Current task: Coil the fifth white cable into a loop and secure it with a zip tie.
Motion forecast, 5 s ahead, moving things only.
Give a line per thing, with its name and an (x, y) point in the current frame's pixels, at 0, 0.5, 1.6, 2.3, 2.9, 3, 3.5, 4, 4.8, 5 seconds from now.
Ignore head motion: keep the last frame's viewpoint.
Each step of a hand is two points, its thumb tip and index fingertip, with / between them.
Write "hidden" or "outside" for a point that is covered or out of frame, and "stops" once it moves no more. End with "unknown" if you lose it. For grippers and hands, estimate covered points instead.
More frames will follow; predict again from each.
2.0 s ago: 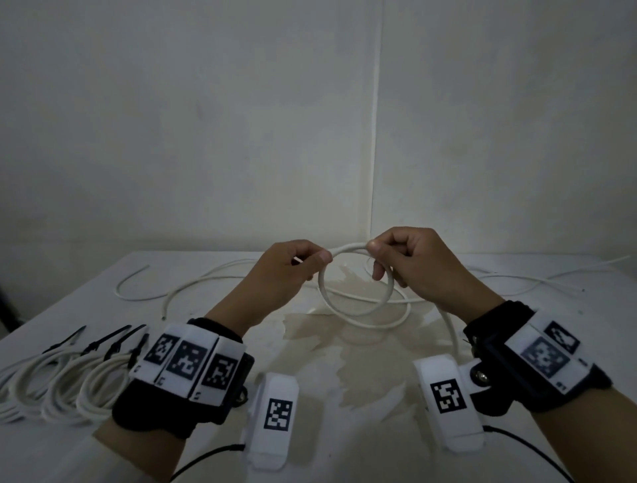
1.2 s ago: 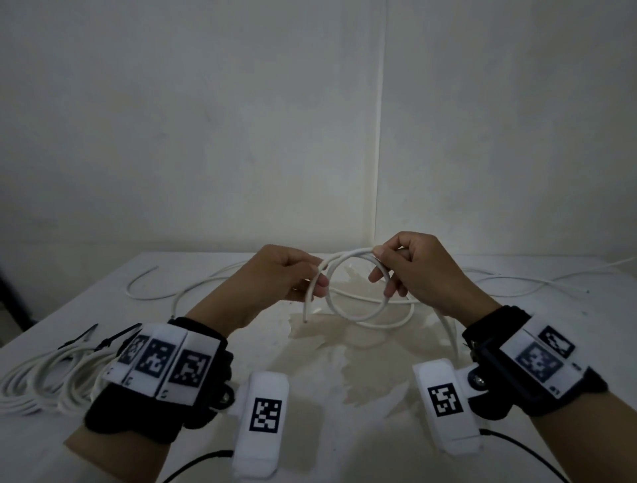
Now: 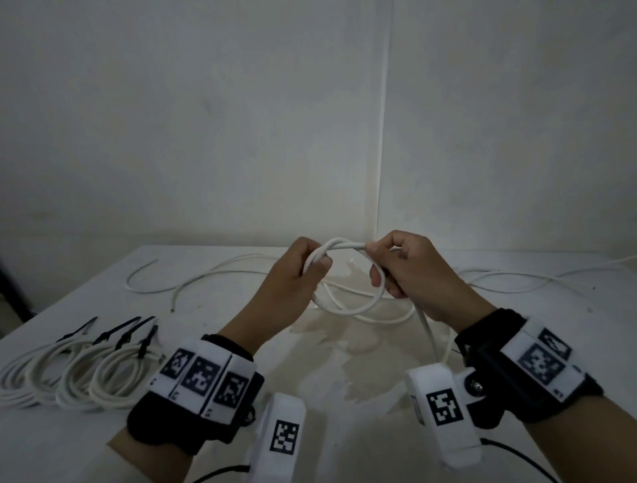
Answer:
white cable: (346, 313) (343, 320) (347, 275) (307, 225) (304, 252) (313, 246) (342, 296) (335, 309) (330, 303) (329, 305)
left hand: (327, 252)/(327, 264) (323, 258)/(317, 285) (322, 252)/(311, 280) (260, 235)/(250, 254) (290, 230)/(293, 259) (300, 236)/(301, 268) (319, 247)/(319, 277) (311, 231)/(300, 266) (301, 234)/(294, 261) (304, 237)/(293, 263)
right hand: (366, 241)/(372, 259) (366, 249)/(367, 264) (360, 246)/(367, 250) (389, 240)/(395, 246) (305, 290)/(311, 295) (301, 288)/(304, 290) (319, 249)/(330, 249) (341, 231)/(341, 260) (346, 270)/(333, 241) (346, 272)/(334, 244)

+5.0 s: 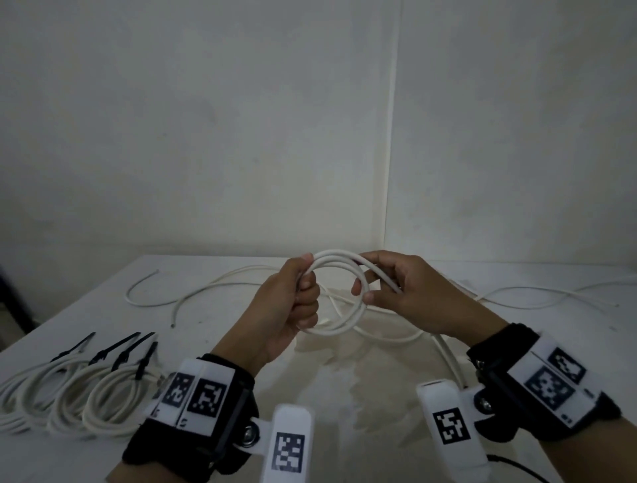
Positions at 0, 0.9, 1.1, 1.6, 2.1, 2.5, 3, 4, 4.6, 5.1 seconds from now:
white cable: (338, 329) (304, 272) (305, 270) (343, 268) (366, 365) (366, 349) (369, 342) (384, 326) (376, 321) (377, 319)
left hand: (311, 255)/(300, 283) (250, 236)/(248, 262) (258, 234)/(261, 262) (325, 265)/(338, 297) (345, 265)/(337, 308) (340, 259)/(330, 301) (352, 263)/(331, 295) (365, 262)/(360, 292) (348, 252)/(343, 282) (352, 251)/(349, 285)
right hand: (355, 292)/(343, 263) (358, 324)/(358, 324) (347, 321)/(350, 333) (323, 317)/(329, 308) (359, 262)/(355, 283) (367, 284)/(368, 297) (369, 272)/(367, 287) (396, 262)/(384, 282) (398, 251)/(386, 263) (383, 271)/(376, 277)

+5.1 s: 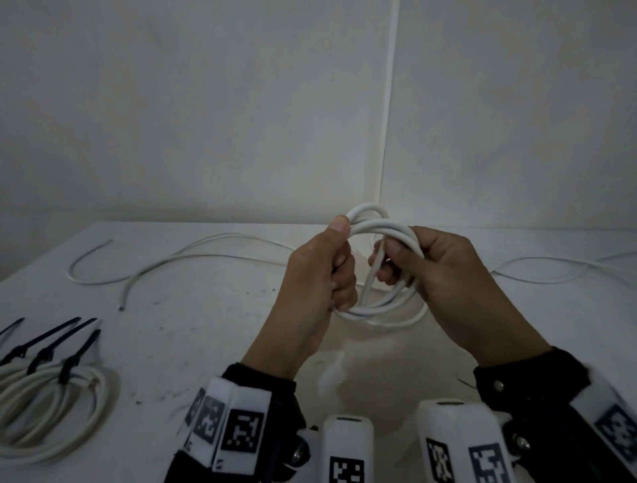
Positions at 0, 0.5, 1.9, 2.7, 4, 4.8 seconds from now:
white cable: (373, 310) (367, 312) (378, 318) (379, 329) (383, 345) (392, 339)
left hand: (340, 216)/(335, 264) (331, 215)/(324, 259) (334, 239)/(361, 262) (344, 226)/(353, 269) (367, 235)/(366, 281) (374, 231)/(371, 276)
right hand: (383, 244)/(373, 252) (392, 244)/(369, 252) (392, 242)/(371, 231) (388, 239)/(362, 227) (385, 248)/(359, 250) (393, 231)/(369, 237)

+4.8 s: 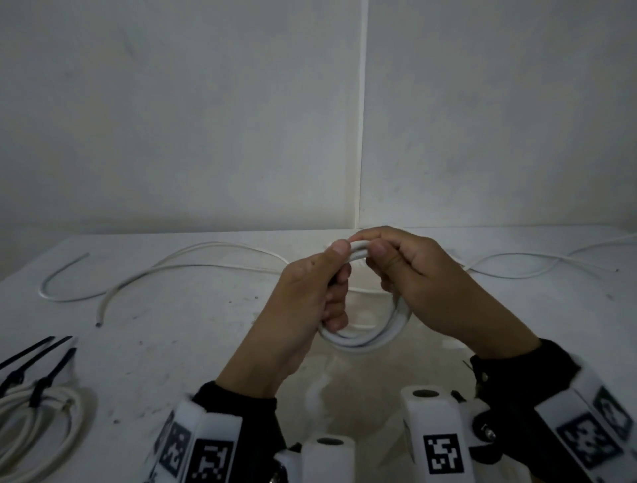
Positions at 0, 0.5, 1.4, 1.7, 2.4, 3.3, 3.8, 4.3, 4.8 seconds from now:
white cable: (366, 343) (381, 348) (582, 446) (584, 442) (528, 437) (435, 423) (398, 408) (399, 434) (408, 432)
black zip tie: hidden hidden hidden hidden outside (441, 321) (395, 321) (386, 305) (390, 307)
left hand: (346, 237)/(344, 281) (359, 244)/(370, 291) (548, 304)/(545, 353) (555, 307)/(554, 349) (500, 306)/(496, 350) (414, 295)/(418, 341) (376, 279)/(397, 289) (349, 272)/(391, 287) (362, 276)/(402, 291)
right hand: (363, 236)/(341, 243) (388, 240)/(367, 234) outside outside outside (450, 324)/(481, 304) (406, 355)/(398, 348) (395, 334)/(401, 366) (402, 324)/(411, 365)

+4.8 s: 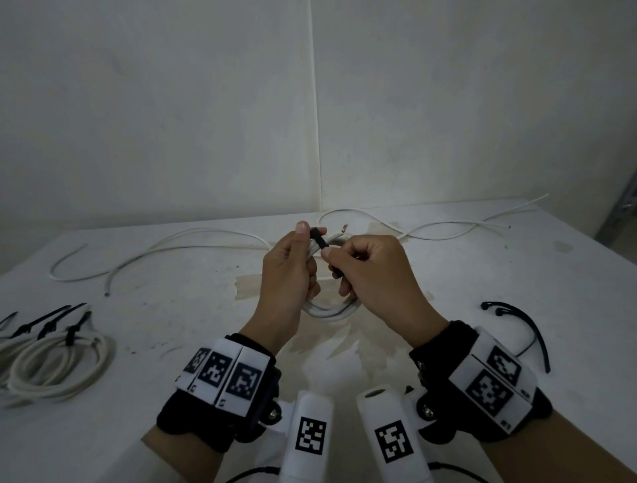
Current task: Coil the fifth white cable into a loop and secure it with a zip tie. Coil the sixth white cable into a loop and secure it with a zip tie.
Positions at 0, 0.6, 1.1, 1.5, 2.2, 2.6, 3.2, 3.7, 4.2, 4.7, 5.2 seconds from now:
white cable: (331, 313) (331, 311) (322, 310) (333, 333) (344, 320) (345, 330) (295, 332) (215, 335) (130, 351) (90, 379) (90, 378)
black zip tie: (318, 239) (319, 226) (310, 233) (326, 251) (343, 207) (347, 202) (290, 218) (218, 232) (129, 253) (85, 298) (83, 316)
left hand: (300, 222)/(329, 232) (312, 220)/(333, 234) (301, 220)/(322, 233) (323, 237)/(337, 256) (337, 232)/(348, 247) (344, 240)/(352, 250) (272, 224)/(295, 243) (206, 253)/(222, 279) (137, 287)/(148, 291) (80, 322)/(88, 339) (82, 323)/(68, 332)
right hand: (324, 247)/(331, 272) (320, 231)/(323, 254) (320, 229)/(323, 242) (321, 228)/(315, 239) (326, 212)/(337, 227) (334, 200)/(346, 216) (301, 216)/(290, 253) (246, 245)/(234, 267) (171, 267)/(152, 278) (145, 297)/(169, 278) (180, 279)/(197, 269)

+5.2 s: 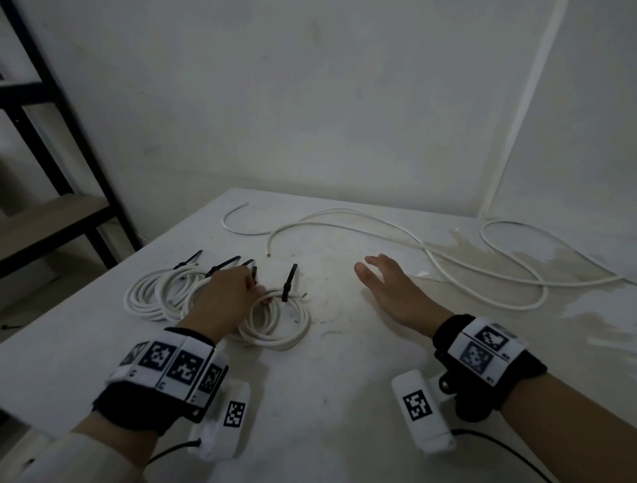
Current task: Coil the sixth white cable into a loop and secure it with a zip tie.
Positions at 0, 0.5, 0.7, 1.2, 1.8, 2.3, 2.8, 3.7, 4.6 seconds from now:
white cable: (281, 342) (265, 317) (258, 306) stops
black zip tie: (289, 283) (305, 269) (313, 263) (313, 263) (313, 263) (313, 263) (313, 263) (313, 263) hidden
white cable: (483, 273) (483, 273) (483, 273) (395, 256) (493, 196) (545, 202) (531, 222) (454, 230) (482, 258)
left hand: (264, 281)/(252, 286) (342, 237)/(331, 238) (373, 242)/(363, 240) (402, 249)/(399, 233) (388, 208)/(393, 223) (407, 196)/(411, 219) (402, 177)/(423, 188) (508, 210)/(496, 254) (511, 205)/(512, 225)
right hand: (356, 264)/(362, 255) (404, 257)/(409, 240) (407, 255)/(410, 234) (415, 244)/(408, 244) (560, 175)/(550, 183) outside/(630, 194) (620, 222)/(611, 227) (522, 218)/(523, 228) (530, 208)/(513, 220)

